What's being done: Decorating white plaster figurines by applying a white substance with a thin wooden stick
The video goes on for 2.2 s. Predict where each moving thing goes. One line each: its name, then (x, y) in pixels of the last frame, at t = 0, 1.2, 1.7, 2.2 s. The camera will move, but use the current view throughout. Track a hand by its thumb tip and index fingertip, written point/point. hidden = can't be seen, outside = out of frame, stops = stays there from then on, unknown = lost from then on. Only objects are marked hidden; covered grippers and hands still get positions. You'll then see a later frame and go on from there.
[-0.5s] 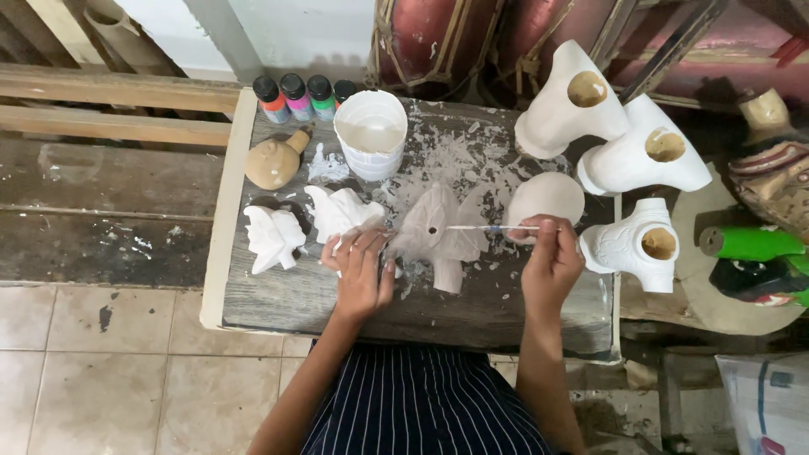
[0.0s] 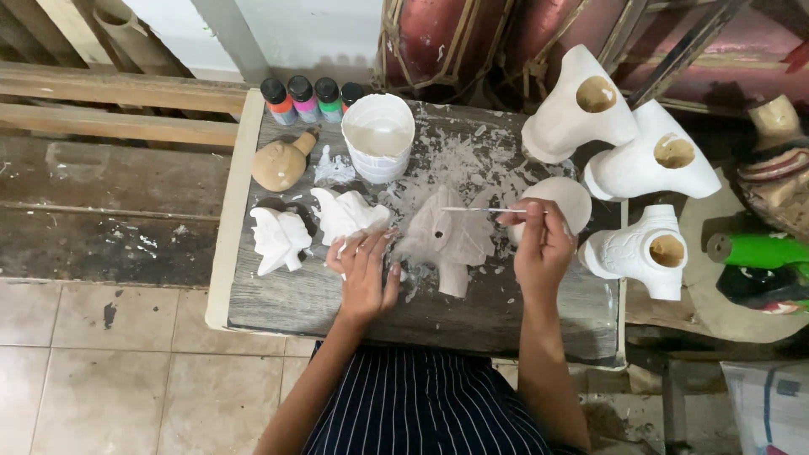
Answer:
thin white-coated wooden stick: (487, 210) (470, 227) (476, 215) (486, 216)
right hand: (537, 204)/(513, 211) (516, 212)/(496, 223) (521, 211)/(499, 219) (532, 213)/(508, 220)

